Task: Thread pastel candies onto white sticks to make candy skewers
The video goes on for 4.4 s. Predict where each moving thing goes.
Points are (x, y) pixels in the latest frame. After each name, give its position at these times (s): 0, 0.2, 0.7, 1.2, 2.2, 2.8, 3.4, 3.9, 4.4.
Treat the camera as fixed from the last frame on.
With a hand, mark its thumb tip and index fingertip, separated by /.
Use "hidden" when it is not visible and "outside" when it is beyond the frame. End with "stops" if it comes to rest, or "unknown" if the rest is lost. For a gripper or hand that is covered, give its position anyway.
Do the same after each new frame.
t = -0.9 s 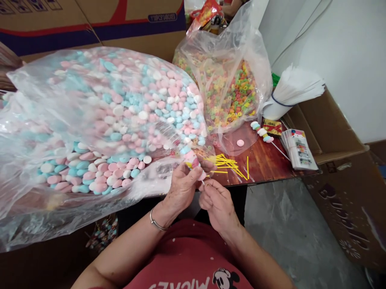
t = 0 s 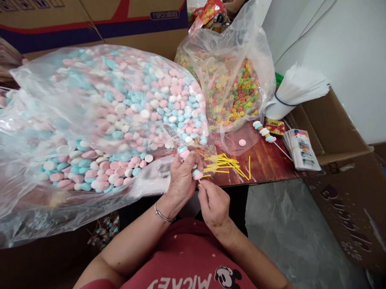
pastel candy skewer: (191, 164) (195, 163) (189, 168) (193, 165) (189, 165) (188, 167) (190, 166) (186, 177) (183, 204)
clear printed candy wrapper: (183, 151) (188, 153) (179, 148) (182, 152) (181, 155) (184, 163) (185, 162) (181, 175) (178, 206)
left hand: (196, 149)/(194, 152) (198, 155)/(199, 155) (189, 139)/(187, 139) (188, 142)/(184, 146) (187, 144)/(186, 146) (176, 137)/(176, 141) (182, 140)/(178, 150) (174, 151)/(178, 148) (206, 193)/(197, 202)
right hand: (202, 185)/(197, 185) (207, 181)/(201, 187) (202, 187)/(196, 187) (206, 185)/(200, 182) (200, 184)/(197, 190) (203, 181)/(201, 187) (199, 179)/(207, 156) (204, 183)/(201, 187) (202, 189)/(207, 191)

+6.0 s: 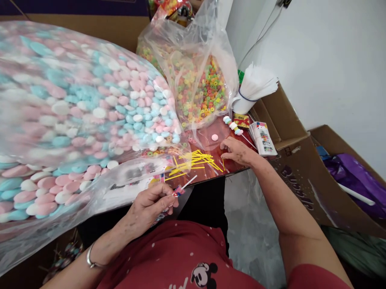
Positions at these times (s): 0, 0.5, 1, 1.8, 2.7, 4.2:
pastel candy skewer: (169, 201) (163, 204) (172, 198) (160, 208) (177, 174) hidden
clear printed candy wrapper: (166, 205) (161, 209) (169, 203) (156, 211) (180, 172) hidden
yellow twist tie: (223, 163) (223, 150) (183, 169) (172, 178) hidden hidden
left hand: (176, 196)/(173, 203) (174, 192)/(168, 197) (181, 181)/(176, 184) (180, 194)/(178, 192) (179, 191)/(190, 192) (94, 255)/(92, 260)
right hand: (223, 155)/(221, 151) (229, 146)/(231, 144) (180, 174)/(178, 182) (176, 198)/(176, 198) (189, 173)/(184, 179) (163, 164)/(163, 167)

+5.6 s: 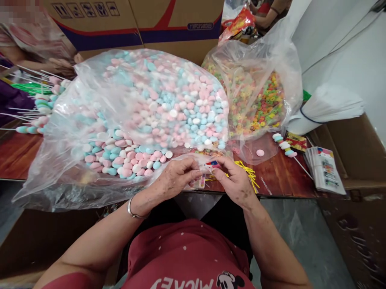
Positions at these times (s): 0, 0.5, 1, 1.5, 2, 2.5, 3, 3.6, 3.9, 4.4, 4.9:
pastel candy skewer: (285, 145) (285, 145) (285, 145) (286, 149) (251, 169) (237, 180) (239, 183) (230, 185) (225, 181) stops
clear printed candy wrapper: (204, 169) (203, 178) (202, 194) (204, 190) (196, 185) (194, 188) (194, 175) (207, 184) (208, 181) (210, 177) (201, 179)
left hand: (203, 171)/(197, 177) (202, 175)/(202, 180) (205, 185)/(204, 187) (203, 186)/(205, 186) (198, 179)/(198, 182) (199, 183)/(198, 187) (195, 176)/(192, 184) (211, 177)/(208, 180) (210, 174)/(207, 175) (211, 171)/(208, 172) (198, 173)/(201, 174)
right hand: (214, 169)/(208, 167) (216, 169)/(218, 179) (217, 179)/(215, 185) (300, 164)/(294, 166) (286, 185)/(279, 177) (270, 187)/(260, 183) (270, 185)/(261, 183) (259, 191)/(253, 187) (250, 194)/(245, 189) (246, 196)/(241, 190) (249, 192)/(244, 190)

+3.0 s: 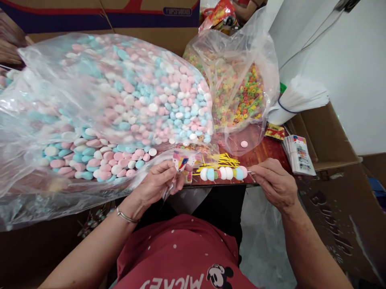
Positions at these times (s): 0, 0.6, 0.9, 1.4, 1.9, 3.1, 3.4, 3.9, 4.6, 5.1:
pastel candy skewer: (224, 173) (216, 176) (212, 173) (211, 172) (210, 173) (216, 181) (217, 183) (210, 184) (204, 201) (203, 200)
clear printed candy wrapper: (179, 170) (193, 178) (194, 174) (195, 170) (187, 173) (185, 190) (186, 191) (180, 203) (181, 225) (184, 211)
left hand: (180, 170)/(178, 179) (196, 170)/(194, 174) (196, 168)/(193, 169) (196, 165)/(194, 166) (184, 168)/(188, 169) (187, 184)/(184, 193) (186, 186)/(180, 195) (194, 199)/(195, 201) (212, 212)/(212, 199) (194, 218)/(191, 211)
right hand: (253, 173)/(245, 171) (243, 180)/(237, 177) (235, 183)/(229, 179) (231, 185)/(226, 180) (234, 181)/(229, 180) (243, 179)/(239, 179) (242, 176)/(240, 178) (237, 178)/(230, 178) (218, 188)/(220, 196) (222, 186)/(226, 193)

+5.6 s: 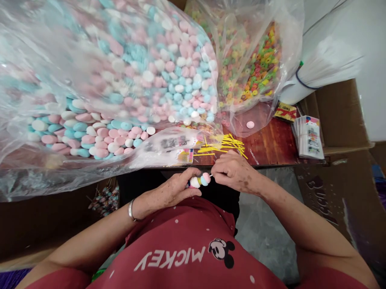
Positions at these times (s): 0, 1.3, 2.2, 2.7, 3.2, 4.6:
pastel candy skewer: (198, 181) (184, 153) (185, 142) (184, 144) (183, 146) (179, 140)
clear printed candy wrapper: (188, 187) (158, 125) (175, 130) (176, 136) (178, 138) (176, 135)
left hand: (200, 192)/(202, 177) (173, 115)/(171, 121) (165, 115)/(178, 122) (167, 110)/(169, 122) (171, 113)/(176, 123) (154, 97)/(168, 107)
right hand: (214, 172)/(218, 181) (196, 176)/(194, 183) (198, 167)/(196, 175) (198, 167)/(193, 171) (193, 166)/(187, 174) (197, 163)/(193, 171)

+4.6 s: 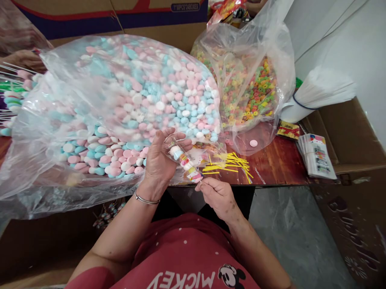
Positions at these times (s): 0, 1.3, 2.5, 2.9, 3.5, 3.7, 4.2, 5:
pastel candy skewer: (184, 161) (193, 187) (188, 186) (188, 179) (188, 185) (187, 186) (184, 189) (180, 195)
clear printed candy wrapper: (181, 157) hidden (185, 195) (186, 183) (185, 191) (185, 192) (182, 196) (178, 203)
right hand: (200, 184)/(196, 191) (211, 168)/(208, 172) (203, 176)/(197, 183) (199, 175)/(195, 179) (196, 177)/(198, 185) (197, 176)/(195, 182) (193, 179)/(192, 180) (200, 178)/(202, 175)

